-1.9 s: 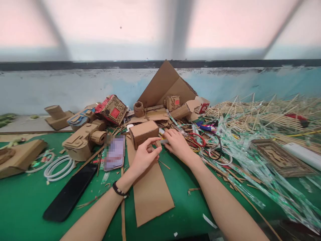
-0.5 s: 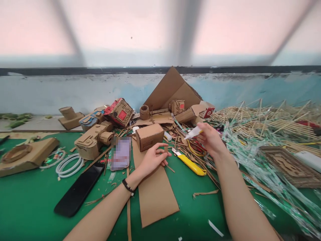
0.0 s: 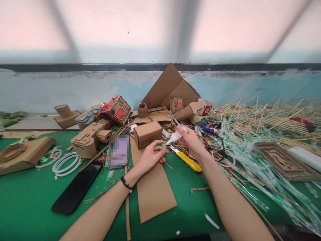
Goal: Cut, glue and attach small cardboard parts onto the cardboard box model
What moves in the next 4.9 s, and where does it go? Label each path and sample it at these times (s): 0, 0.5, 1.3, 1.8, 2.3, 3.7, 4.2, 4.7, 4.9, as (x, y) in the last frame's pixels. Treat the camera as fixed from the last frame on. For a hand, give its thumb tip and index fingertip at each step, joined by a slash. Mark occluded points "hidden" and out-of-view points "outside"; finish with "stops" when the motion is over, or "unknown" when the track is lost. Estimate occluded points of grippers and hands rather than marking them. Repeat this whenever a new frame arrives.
small white glue bottle: (175, 137) (173, 140) (175, 141) (172, 130) (172, 134) (173, 135) (172, 134) (180, 127) (180, 123)
small cardboard piece: (164, 146) (165, 149) (166, 149) (159, 141) (164, 144) (164, 145) (163, 144) (157, 138) (155, 136)
left hand: (169, 149)/(166, 144) (172, 153)/(168, 146) (172, 153)/(169, 147) (165, 144)/(161, 139) (169, 148)/(165, 142) (169, 149)/(166, 142) (168, 147)/(164, 141) (163, 142)/(158, 136) (160, 139)/(156, 133)
right hand: (179, 125)/(181, 133) (172, 130)/(180, 137) (175, 129)/(183, 138) (179, 126)/(176, 127) (176, 127)/(180, 133) (176, 127)/(181, 134) (175, 128)/(181, 134) (183, 125)/(186, 128) (181, 126)/(184, 123)

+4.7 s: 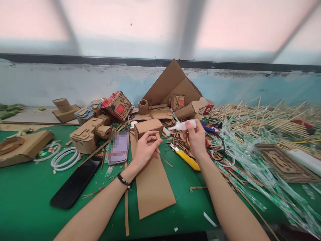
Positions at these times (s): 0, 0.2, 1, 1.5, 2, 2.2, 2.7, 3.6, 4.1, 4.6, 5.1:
small white glue bottle: (184, 125) (183, 121) (170, 134) (166, 131) (166, 131) hidden hidden hidden hidden hidden hidden
right hand: (185, 123)/(188, 126) (183, 125)/(185, 121) (167, 139)/(169, 132) (182, 129)/(182, 126) (171, 133)/(165, 131) (170, 137)/(160, 135) (172, 136)/(160, 135) (170, 138)/(159, 136) (171, 138)/(159, 138) (176, 133)/(161, 136) (175, 135)/(160, 138)

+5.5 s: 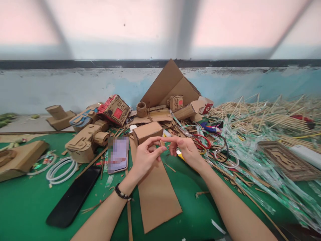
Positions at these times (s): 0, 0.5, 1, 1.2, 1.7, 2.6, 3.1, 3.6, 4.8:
left hand: (167, 147)/(163, 139) (167, 147)/(163, 139) (167, 147)/(163, 139) (167, 148)/(164, 139) (163, 143)/(160, 136) (168, 148)/(163, 137) (167, 147)/(161, 135) stops
right hand: (177, 140)/(161, 142) (177, 140)/(160, 144) (179, 138)/(161, 143) (174, 140)/(160, 140) (170, 144)/(159, 140) (165, 144)/(162, 135) (166, 140)/(164, 133) stops

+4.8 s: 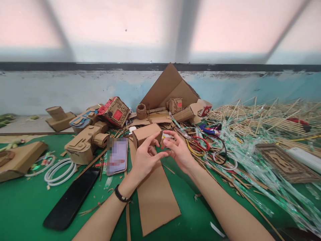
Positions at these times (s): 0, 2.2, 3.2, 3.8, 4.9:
plain cardboard box model: (147, 133) (138, 141) (143, 140) (143, 142) (149, 139)
right hand: (164, 141)/(165, 134) (143, 137)/(132, 120) (147, 138)/(145, 120) (146, 141)/(142, 125) (161, 133)/(160, 119)

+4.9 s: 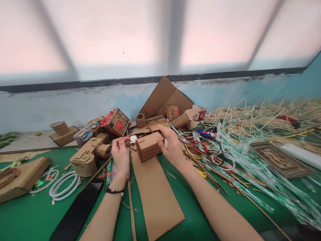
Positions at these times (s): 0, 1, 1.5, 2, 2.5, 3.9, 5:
yellow utility knife: (198, 171) (198, 171) (198, 171) (198, 171) (198, 171) hidden (191, 167)
left hand: (123, 137)/(126, 141) (103, 136)/(124, 127) (106, 139)/(119, 129) (108, 141)/(115, 137) (126, 137)/(134, 140) (154, 146)/(155, 147) (166, 154)/(165, 153)
right hand: (160, 139)/(159, 127) (129, 177)/(125, 162) (134, 173)/(127, 164) (177, 132)/(177, 123) (170, 139)/(170, 131) (162, 140)/(160, 128) (182, 167)/(183, 160)

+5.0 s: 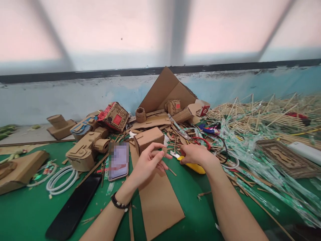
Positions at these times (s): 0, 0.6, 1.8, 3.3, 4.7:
yellow utility knife: (192, 165) (184, 159) (184, 159) (184, 159) hidden
scissors with red and yellow handles: (196, 143) (195, 143) (180, 128) (153, 144) (169, 131)
thin cardboard strip: (160, 153) (151, 141) (135, 133) (132, 134) (154, 142)
left hand: (166, 151)/(165, 150) (158, 145)/(151, 142) (139, 135)/(136, 137) (139, 137)/(136, 138) (151, 145)/(148, 142)
right hand: (182, 164)/(183, 157) (196, 146)/(198, 144) (173, 129)/(175, 127) (145, 153)/(153, 149) (158, 141)/(163, 139)

